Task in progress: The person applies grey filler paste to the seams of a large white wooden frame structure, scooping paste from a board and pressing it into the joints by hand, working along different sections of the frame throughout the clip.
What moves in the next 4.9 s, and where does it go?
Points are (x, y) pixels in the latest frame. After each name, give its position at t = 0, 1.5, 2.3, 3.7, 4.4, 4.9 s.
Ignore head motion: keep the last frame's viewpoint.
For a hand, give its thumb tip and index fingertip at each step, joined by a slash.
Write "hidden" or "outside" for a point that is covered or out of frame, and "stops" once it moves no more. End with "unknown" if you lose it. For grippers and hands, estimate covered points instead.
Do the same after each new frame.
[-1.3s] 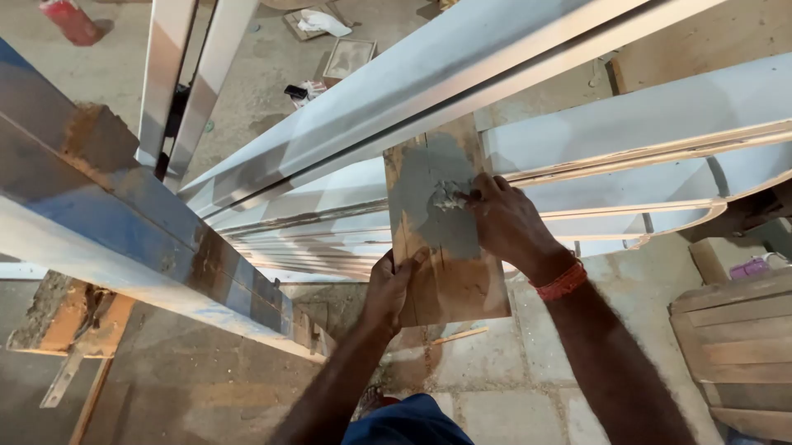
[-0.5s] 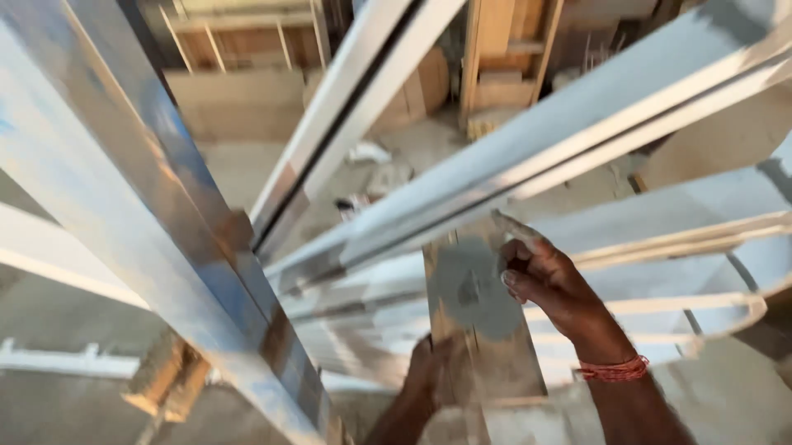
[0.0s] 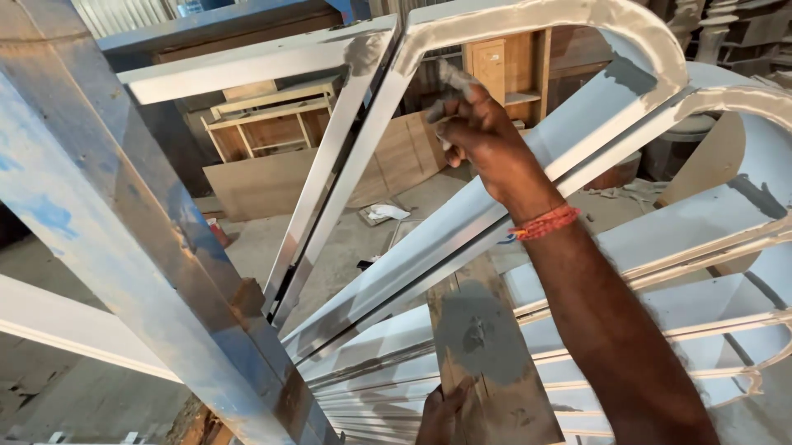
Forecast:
left hand: (465, 381)/(468, 376) (462, 378)/(466, 373) (467, 364)/(466, 366) stops
right hand: (443, 129)/(440, 72) (432, 87)/(432, 72) (458, 131)/(457, 62) (476, 111)/(469, 56) (468, 85)/(463, 27) (459, 85)/(464, 36)

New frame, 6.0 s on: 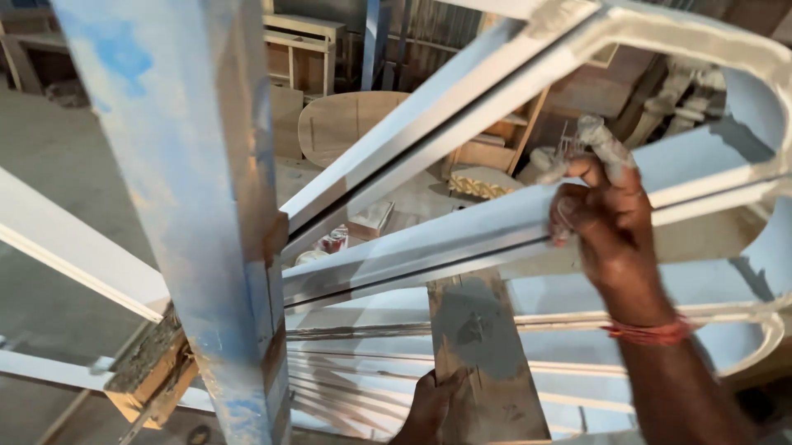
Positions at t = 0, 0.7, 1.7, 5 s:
right hand: (570, 206)/(592, 133) (573, 65)/(517, 35) (569, 95)/(516, 35) unknown

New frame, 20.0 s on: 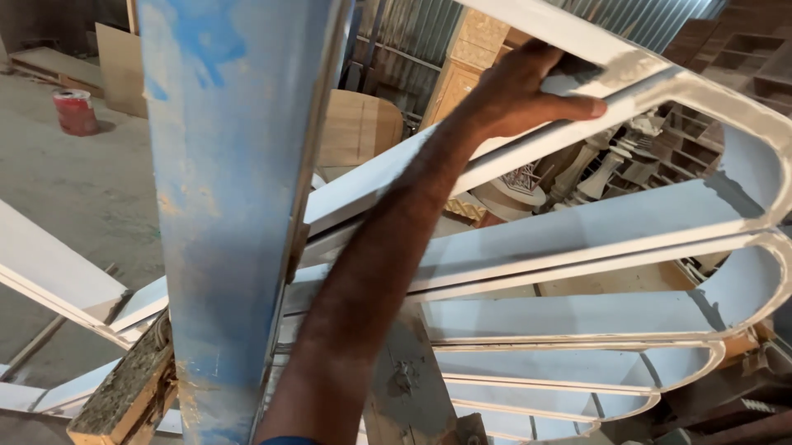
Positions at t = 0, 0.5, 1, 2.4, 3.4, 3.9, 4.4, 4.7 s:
wooden board with grey filler paste: hidden hidden (415, 400) (479, 399) (473, 368) (476, 371) (465, 368) (469, 372)
small flat putty scraper: hidden hidden (481, 441) outside (545, 436) (542, 391) (508, 342) (493, 334)
left hand: (602, 118)/(583, 55) (617, 100)/(603, 55) (497, 149)/(489, 126) (602, 241)/(582, 190) outside/(448, 426) outside/(449, 421) outside/(440, 422) outside/(446, 423)

